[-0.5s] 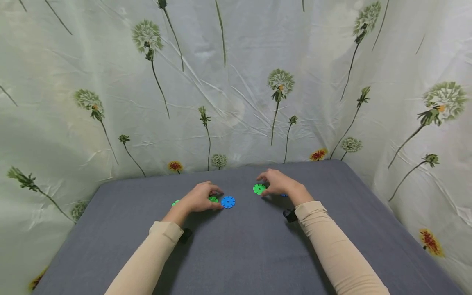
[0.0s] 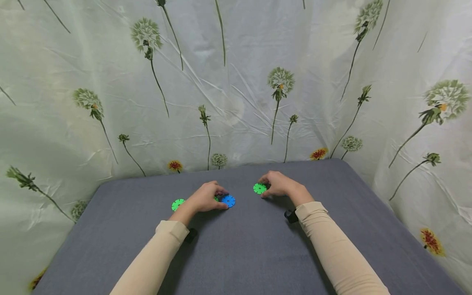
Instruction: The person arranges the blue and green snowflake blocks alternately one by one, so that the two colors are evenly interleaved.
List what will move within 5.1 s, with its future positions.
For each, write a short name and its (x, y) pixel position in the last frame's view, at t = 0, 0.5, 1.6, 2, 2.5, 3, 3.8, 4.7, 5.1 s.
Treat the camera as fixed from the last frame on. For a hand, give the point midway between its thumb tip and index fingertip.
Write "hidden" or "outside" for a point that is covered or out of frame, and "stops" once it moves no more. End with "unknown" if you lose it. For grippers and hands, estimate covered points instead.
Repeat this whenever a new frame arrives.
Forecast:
green snowflake block: (260, 188) (260, 189) (260, 188) (259, 189) (260, 193) (259, 196) (251, 200) (248, 200) (246, 200)
right hand: (257, 191) (257, 190) (257, 190) (255, 191) (258, 195) (256, 198) (247, 203) (245, 203) (243, 203)

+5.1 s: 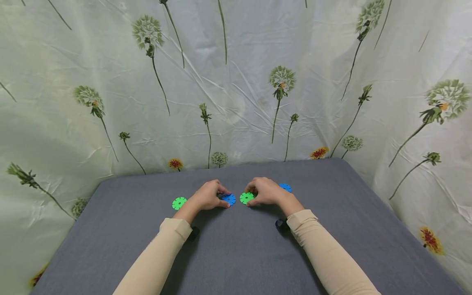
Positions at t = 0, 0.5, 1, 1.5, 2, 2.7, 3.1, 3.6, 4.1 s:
left hand: (228, 201) (228, 201) (228, 201) (229, 201) (229, 201) (240, 200) (244, 200) stops
right hand: (243, 201) (243, 201) (243, 201) (243, 201) (245, 198) (271, 186) (279, 188) stops

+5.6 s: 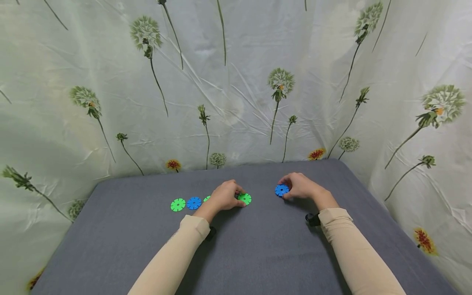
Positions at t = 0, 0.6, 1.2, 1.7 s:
blue snowflake block: (282, 190) (275, 194) (270, 197) (263, 197)
right hand: (280, 193) (272, 197) (267, 200) (260, 199)

